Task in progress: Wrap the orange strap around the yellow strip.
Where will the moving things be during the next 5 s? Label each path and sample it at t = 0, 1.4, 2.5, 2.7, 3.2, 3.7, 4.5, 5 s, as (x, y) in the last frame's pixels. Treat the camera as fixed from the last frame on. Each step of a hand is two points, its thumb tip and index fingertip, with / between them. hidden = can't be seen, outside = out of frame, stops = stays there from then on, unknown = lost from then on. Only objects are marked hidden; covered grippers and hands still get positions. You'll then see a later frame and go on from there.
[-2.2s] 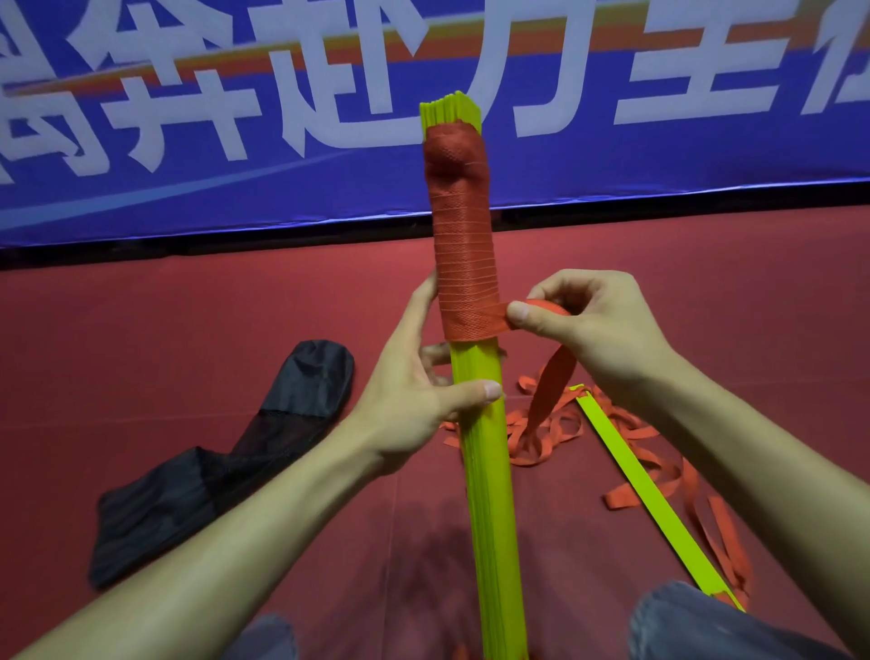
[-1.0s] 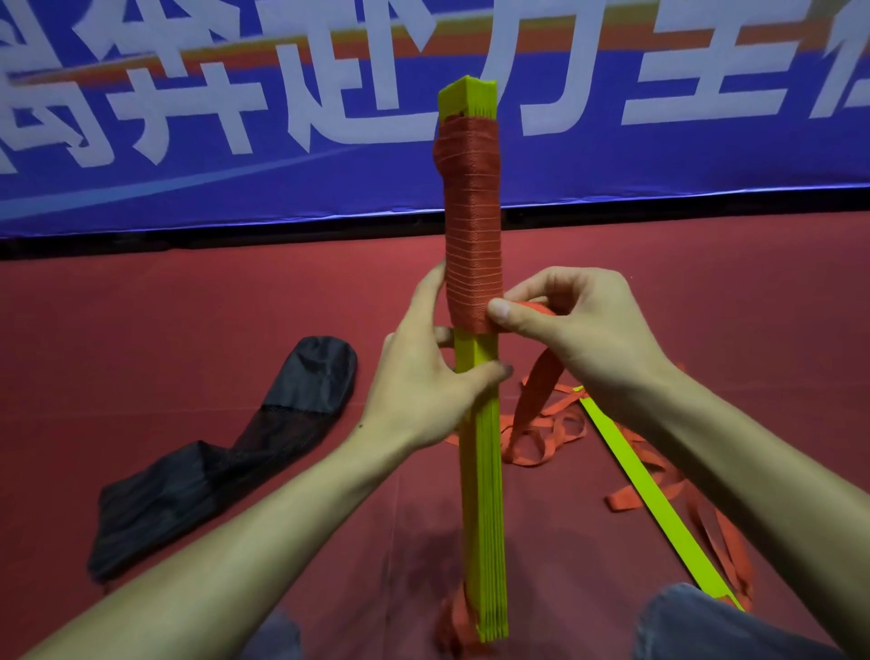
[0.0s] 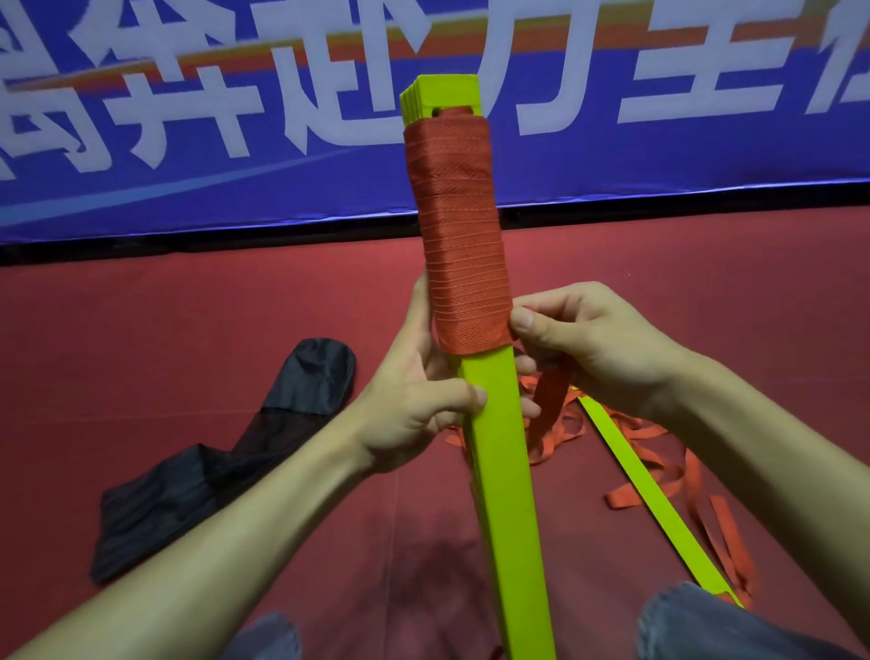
bundle of yellow strips: (489, 374) (482, 370) (470, 356) (477, 374) (496, 370) (493, 364) (482, 368) (498, 366)
left hand: (495, 403)/(482, 263) (497, 389)/(459, 268) (509, 373)/(445, 230) (504, 385)/(453, 256) (513, 397)/(462, 248) (515, 381)/(441, 230) (511, 391)/(451, 250) (513, 412)/(483, 276)
right hand: (498, 320)/(474, 333) (503, 311)/(513, 314) (486, 303)/(503, 310) (507, 305)/(526, 310) (515, 308)/(510, 306) (497, 299)/(515, 320) (509, 304)/(526, 311) (519, 311)/(500, 305)

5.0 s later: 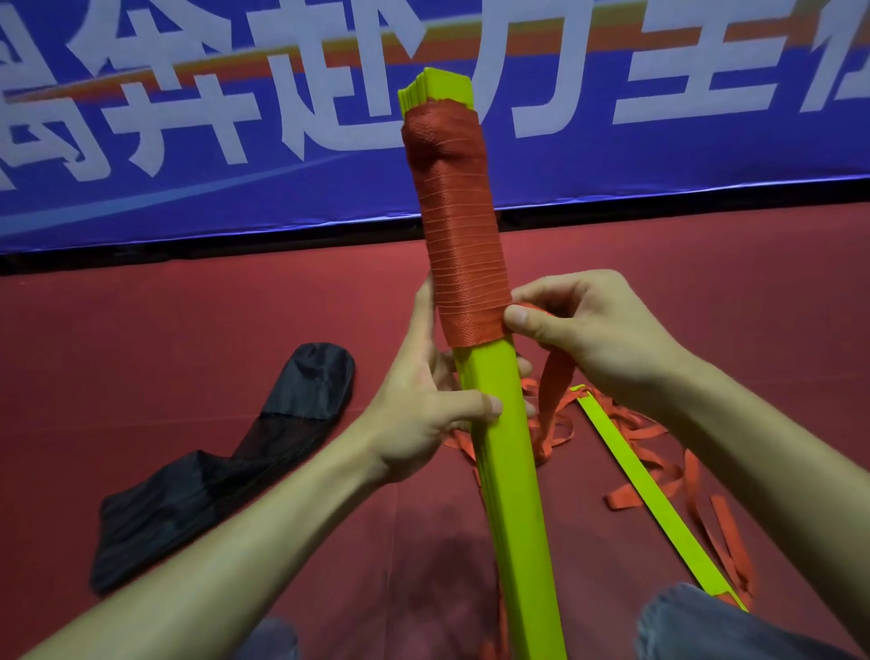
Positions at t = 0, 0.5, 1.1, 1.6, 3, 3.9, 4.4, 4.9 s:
bundle of yellow strips: (488, 370) (487, 363) (465, 383) (486, 378) (461, 379) (488, 378) (480, 378) (470, 357)
orange strap: (492, 323) (492, 313) (489, 321) (496, 326) (480, 328) (488, 337) (477, 341) (477, 318)
left hand: (504, 415)/(473, 281) (522, 384)/(448, 250) (493, 380)/(431, 260) (516, 405)/(463, 274) (490, 378)/(421, 246) (503, 399)/(452, 261) (486, 399)/(458, 248) (509, 380)/(427, 228)
right hand: (507, 315)/(489, 309) (482, 318)/(522, 330) (506, 311)/(534, 331) (507, 315)/(529, 328) (492, 314)/(510, 326) (499, 326)/(510, 327) (485, 333)/(488, 348) (455, 331)/(499, 334)

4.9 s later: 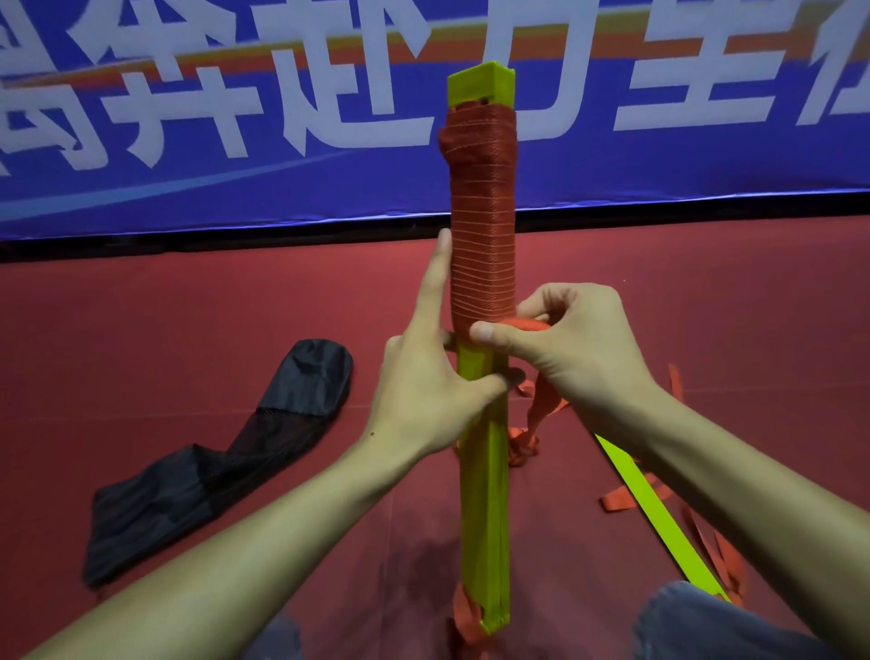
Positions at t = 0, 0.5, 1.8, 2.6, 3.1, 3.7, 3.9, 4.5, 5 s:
bundle of yellow strips: (483, 354) (468, 386) (489, 344) (484, 372) (491, 372) (484, 349) (488, 346) (484, 370) (497, 372)
orange strap: (489, 316) (477, 329) (490, 310) (491, 321) (499, 320) (490, 313) (484, 309) (498, 328) (499, 328)
left hand: (519, 378)/(445, 224) (486, 374)/(426, 255) (534, 381)/(451, 238) (503, 392)/(460, 263) (489, 393)/(453, 242) (519, 370)/(440, 230) (525, 376)/(449, 230) (499, 390)/(464, 266) (492, 396)/(481, 264)
right hand: (468, 327)/(510, 332) (489, 325)/(507, 329) (484, 317)/(508, 328) (502, 316)/(508, 319) (513, 312)/(503, 315) (497, 305)/(515, 323) (484, 308)/(516, 321) (514, 321)/(521, 321) (511, 320)/(490, 315)

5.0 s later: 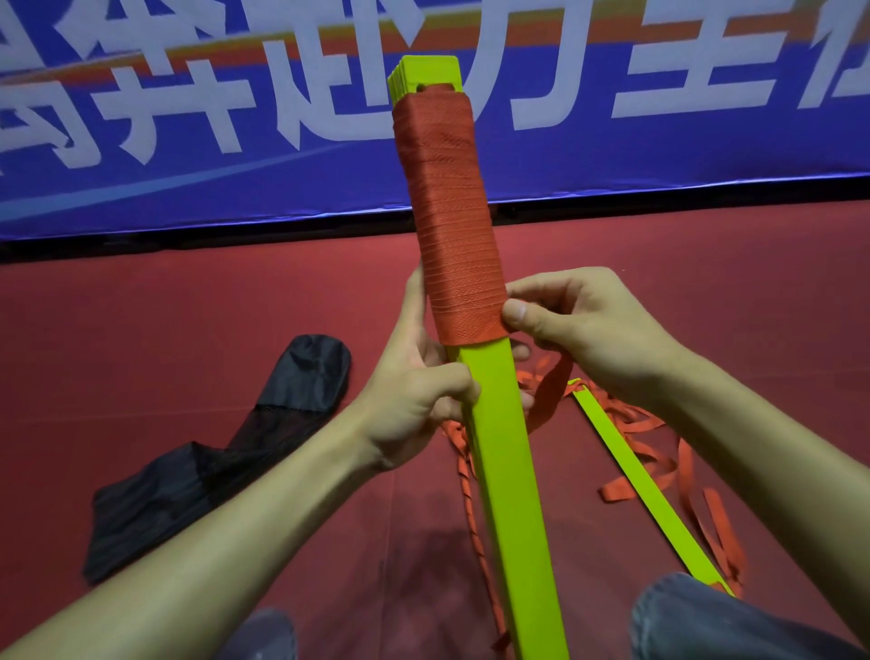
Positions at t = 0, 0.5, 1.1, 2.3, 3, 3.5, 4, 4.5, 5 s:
bundle of yellow strips: (487, 365) (471, 357) (469, 364) (469, 345) (469, 355) (485, 361) (486, 351) (451, 347) (467, 363)
orange strap: (488, 320) (471, 317) (482, 319) (470, 312) (485, 309) (486, 324) (482, 309) (474, 311) (491, 310)
left hand: (482, 389)/(470, 255) (517, 377)/(431, 243) (498, 377)/(433, 238) (516, 373)/(436, 233) (496, 372)/(430, 244) (497, 392)/(474, 264) (511, 375)/(429, 240) (488, 366)/(422, 239) (496, 380)/(448, 257)
right hand: (500, 311)/(479, 307) (473, 317)/(503, 323) (489, 311)/(505, 315) (471, 310)/(500, 325) (498, 302)/(518, 303) (498, 319)/(483, 313) (482, 305)/(523, 321) (483, 304)/(495, 316) (504, 301)/(516, 307)

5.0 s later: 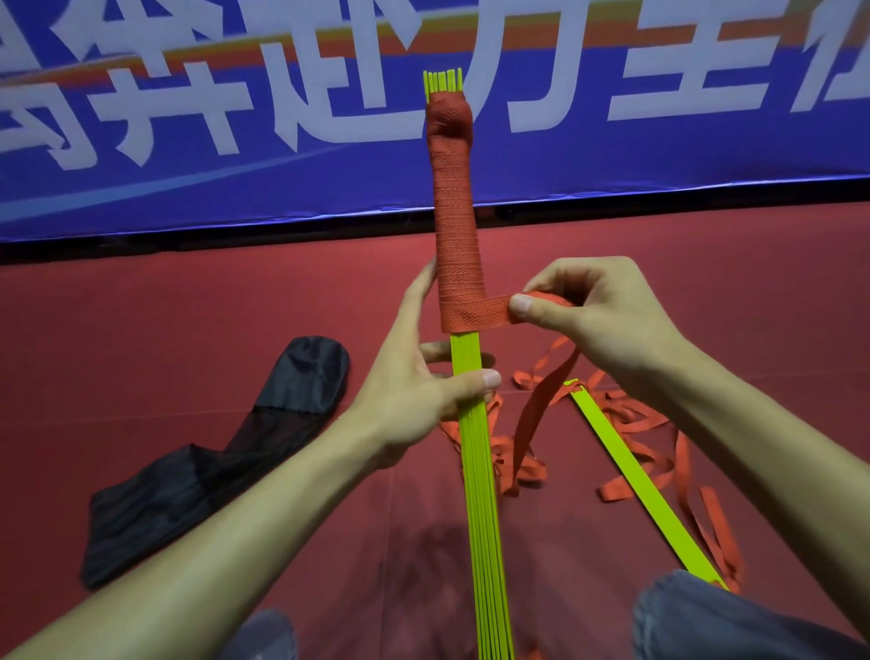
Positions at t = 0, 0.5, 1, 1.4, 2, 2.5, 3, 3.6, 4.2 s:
bundle of yellow strips: (468, 363) (489, 364) (488, 360) (471, 347) (463, 353) (477, 360) (484, 368) (470, 347) (470, 357)
orange strap: (491, 310) (496, 317) (495, 322) (474, 316) (474, 325) (481, 324) (480, 333) (469, 319) (466, 317)
left hand: (496, 380)/(448, 258) (521, 404)/(454, 248) (509, 412)/(464, 249) (516, 372)/(425, 241) (497, 381)/(442, 252) (491, 392)/(465, 287) (479, 405)/(479, 294) (489, 368)/(422, 236) (507, 375)/(432, 233)
right hand: (504, 302)/(516, 307) (508, 312)/(510, 317) (499, 315)/(487, 335) (479, 314)/(497, 324) (483, 317)/(494, 314) (496, 315)/(501, 311) (485, 323)/(477, 344) (474, 313)/(463, 317) (467, 317)/(494, 321)

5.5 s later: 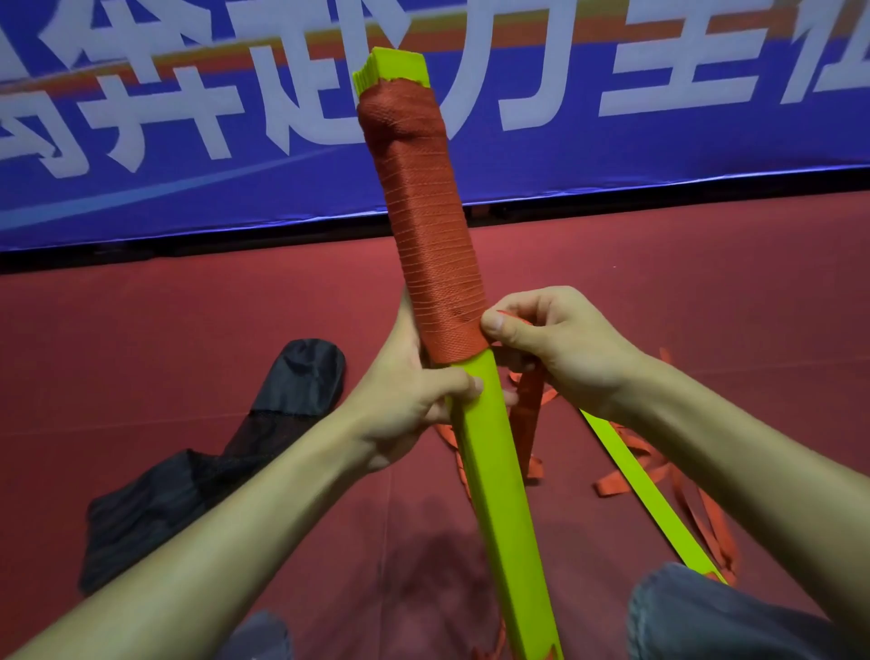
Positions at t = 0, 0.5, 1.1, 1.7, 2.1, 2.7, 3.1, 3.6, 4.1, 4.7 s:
bundle of yellow strips: (470, 365) (459, 366) (452, 349) (450, 367) (463, 364) (463, 343) (452, 351) (453, 361) (469, 360) (467, 346)
orange strap: (469, 333) (453, 334) (449, 309) (460, 330) (463, 334) (461, 317) (450, 316) (466, 330) (470, 331) (464, 318)
left hand: (488, 395)/(469, 285) (474, 383)/(433, 262) (501, 370)/(402, 227) (479, 384)/(416, 262) (478, 393)/(445, 268) (477, 364)/(400, 231) (486, 380)/(413, 231) (479, 381)/(412, 248) (478, 398)/(447, 263) (470, 358)/(382, 234)
right hand: (480, 321)/(482, 343) (462, 317)/(463, 341) (437, 320)/(472, 324) (470, 323)/(487, 330) (478, 328)/(469, 325) (466, 313)/(479, 317) (442, 328)/(476, 329) (477, 320)/(497, 322) (481, 318)/(469, 324) (471, 306)/(487, 320)

